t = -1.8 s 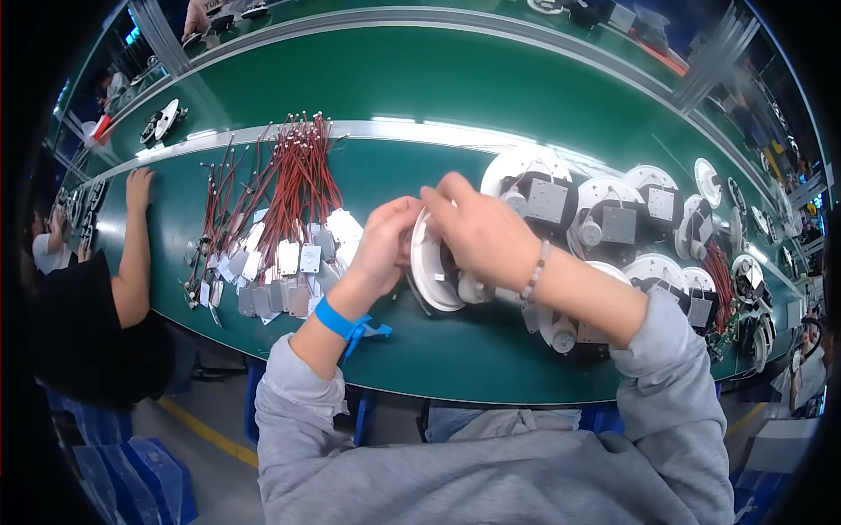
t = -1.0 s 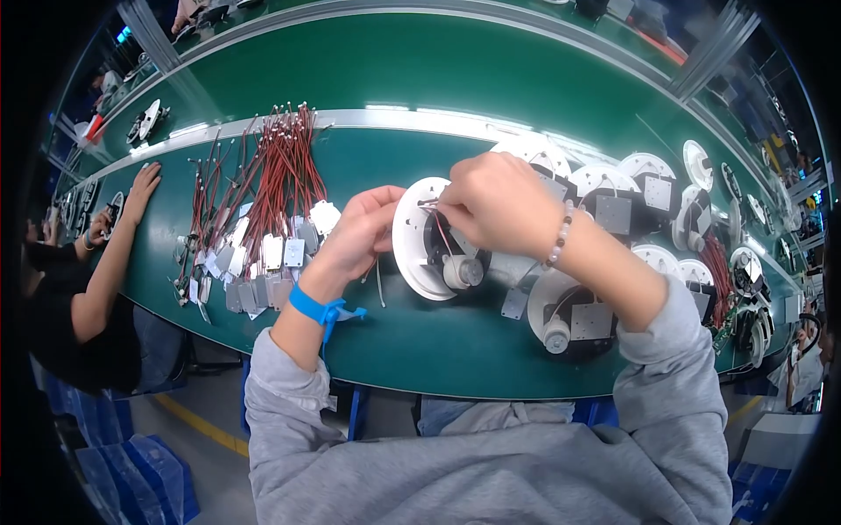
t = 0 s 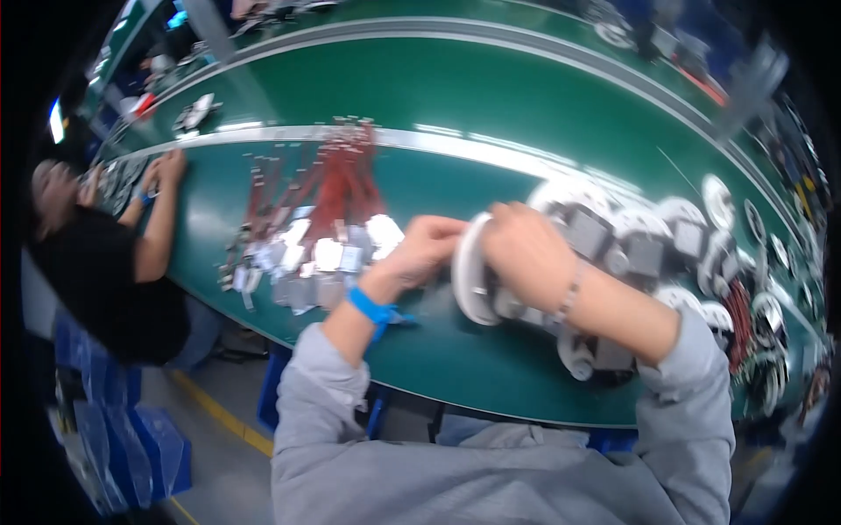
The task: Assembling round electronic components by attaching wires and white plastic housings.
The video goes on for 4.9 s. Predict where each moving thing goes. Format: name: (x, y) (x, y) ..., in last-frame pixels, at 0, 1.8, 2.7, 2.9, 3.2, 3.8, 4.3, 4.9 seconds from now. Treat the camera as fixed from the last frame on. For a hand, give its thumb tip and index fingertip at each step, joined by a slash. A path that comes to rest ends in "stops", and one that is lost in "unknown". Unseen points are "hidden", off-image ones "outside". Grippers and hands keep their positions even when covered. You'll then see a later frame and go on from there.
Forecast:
round white housing with black motor assembly: (489, 272) (438, 371) (214, 181) hidden hidden hidden hidden hidden
round white housing with black motor assembly: (717, 201) (717, 201) (717, 201) (717, 201) (717, 201) (717, 201) (716, 180) (783, 191)
red wire harness with grey plate: (523, 312) (470, 357) hidden hidden hidden hidden hidden hidden
left hand: (478, 236)/(489, 231) (409, 330)/(416, 318) (212, 191)/(200, 184) (232, 138)/(221, 114) (312, 46)/(318, 7) (627, 156)/(648, 157) (619, 155)/(627, 152) (658, 90)/(661, 78)
right hand: (509, 249)/(503, 234) (480, 304)/(468, 278) unknown

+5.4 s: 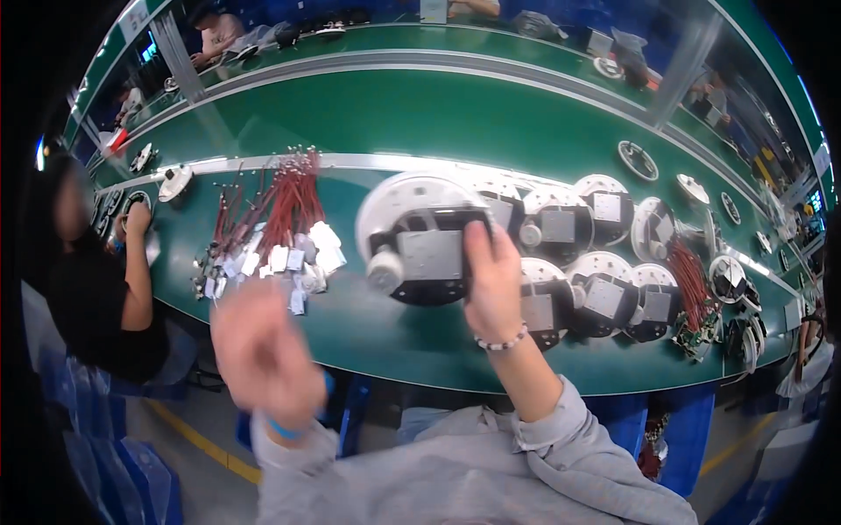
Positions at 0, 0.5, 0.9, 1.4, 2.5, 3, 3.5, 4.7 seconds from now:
round white housing with black motor assembly: (423, 239) (377, 304) (394, 329) (380, 298) (414, 292) (420, 293) (430, 289) (395, 284)
left hand: (353, 316)/(350, 286) (340, 302)/(346, 275) (375, 298)/(380, 288) (375, 292)/(384, 272) (394, 287)/(395, 272) (392, 274)/(401, 259) (407, 274)/(417, 263) (325, 207)/(327, 206)
right hand: (468, 228)/(455, 218) (420, 293)/(430, 261) (367, 273)/(371, 266) (390, 238)/(375, 242) (438, 265)/(445, 267) (436, 262)/(435, 259) (428, 270)/(425, 250) (372, 266)/(392, 268)

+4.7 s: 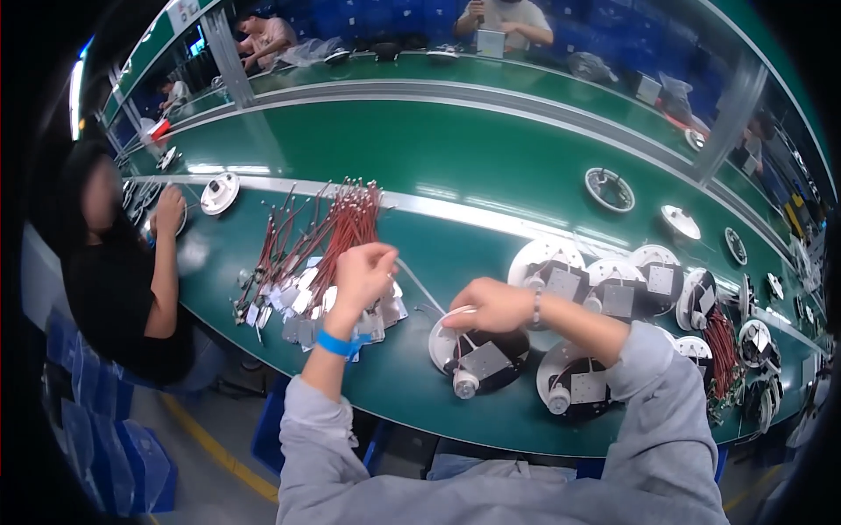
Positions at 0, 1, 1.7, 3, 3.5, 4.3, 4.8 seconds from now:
round white housing with black motor assembly: (478, 352) (472, 219) stops
round white housing with black motor assembly: (679, 222) (679, 222) (640, 196) (453, 371) (459, 372) (429, 373) (474, 333)
left hand: (393, 251)/(394, 249) (418, 259)/(426, 246) (422, 255)/(426, 245) (464, 318)/(468, 313) (484, 333)/(484, 321) (483, 333)/(479, 316) (457, 304)/(463, 318)
right hand: (445, 324)/(459, 324) (463, 172)/(482, 195) (651, 218)/(653, 206) (477, 329)/(463, 307) (456, 324)/(463, 320) (499, 284)/(497, 291) (467, 302)/(459, 297)

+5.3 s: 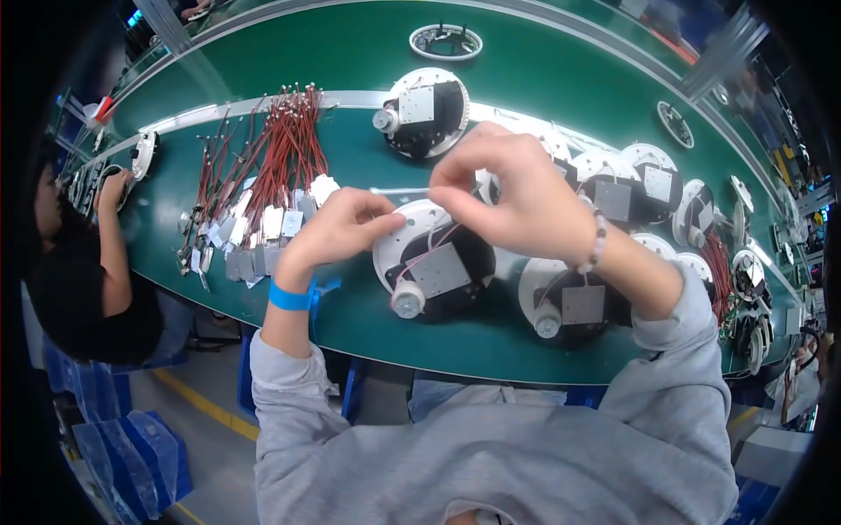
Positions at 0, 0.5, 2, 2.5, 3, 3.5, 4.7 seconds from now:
round white housing with black motor assembly: (434, 260) (433, 255) (441, 256) (439, 252) (410, 246) (385, 235) (446, 218)
left hand: (403, 221)/(397, 224) (407, 208)/(404, 224) (415, 206)/(413, 225) (407, 219)/(420, 200) (362, 199)/(364, 196) (323, 143)/(325, 152) (172, 142)/(178, 134)
right hand: (443, 191)/(449, 192) (468, 209)/(475, 210) (455, 212)/(462, 210) (442, 216)/(451, 211) (375, 170)/(407, 199) (380, 198)/(375, 168) (717, 286)/(722, 285)

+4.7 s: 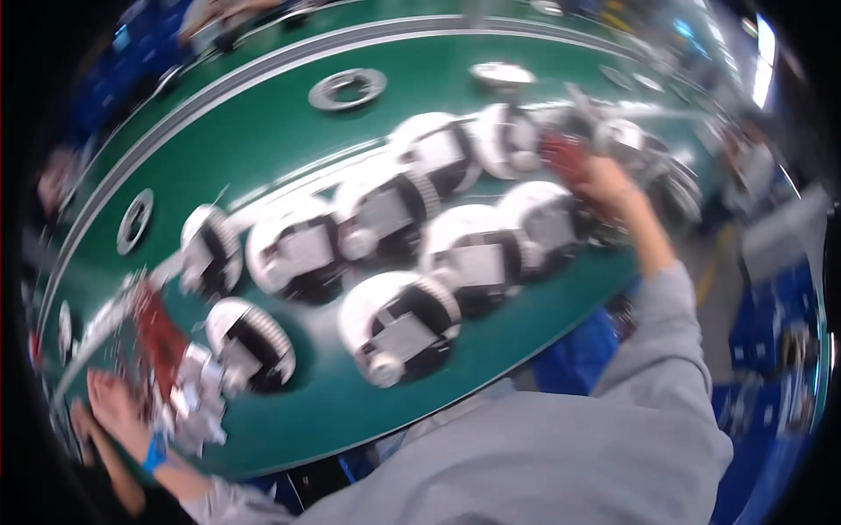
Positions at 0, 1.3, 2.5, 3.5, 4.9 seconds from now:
round white housing with black motor assembly: (251, 345) (251, 345) (269, 351) (264, 354) (279, 357)
red wire harness with green circuit board and plate: hidden hidden (262, 299) (236, 308) (306, 279)
left hand: (93, 379)/(93, 372) (299, 250)/(299, 210) (231, 356)/(211, 324) (237, 340)/(239, 354) (233, 339)/(253, 341)
right hand: (579, 184)/(585, 177) (567, 89)/(519, 70) (253, 305)/(249, 302) (240, 324)/(252, 304) (263, 344)/(267, 336)

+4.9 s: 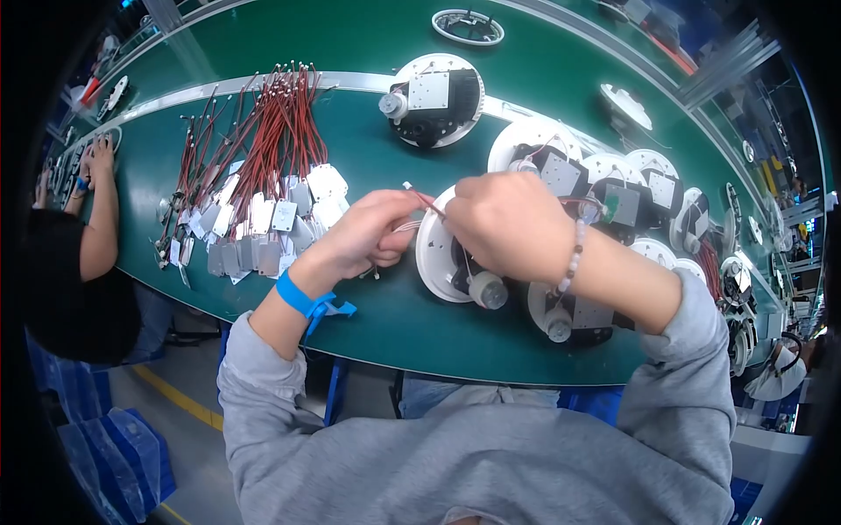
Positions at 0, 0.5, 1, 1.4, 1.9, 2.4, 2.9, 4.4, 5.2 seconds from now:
round white housing with black motor assembly: (467, 249) (469, 244) (470, 241) (477, 242) (481, 250) (480, 271) (465, 305) hidden hidden
round white housing with black motor assembly: (626, 106) (626, 106) (626, 106) (626, 106) (626, 106) (626, 106) (626, 106) outside (431, 216)
red wire harness with green circuit board and plate: (581, 207) (581, 216) (580, 224) (582, 223) (538, 228) (486, 234) (475, 255) hidden hidden
left hand: (419, 197)/(437, 214) (429, 209)/(430, 229) (431, 212)/(435, 230) (434, 213)/(438, 231) (430, 221)/(428, 239) (233, 191)/(242, 188) (433, 279)/(438, 266) (249, 128)/(245, 104) (289, 198)/(306, 185)
right hand: (467, 226)/(478, 222) (504, 223)/(488, 211) (482, 247)/(488, 244) (473, 263)/(472, 252) (457, 212)/(459, 200) (501, 219)/(473, 213) (475, 231)/(476, 199) outside (373, 226)/(370, 184)

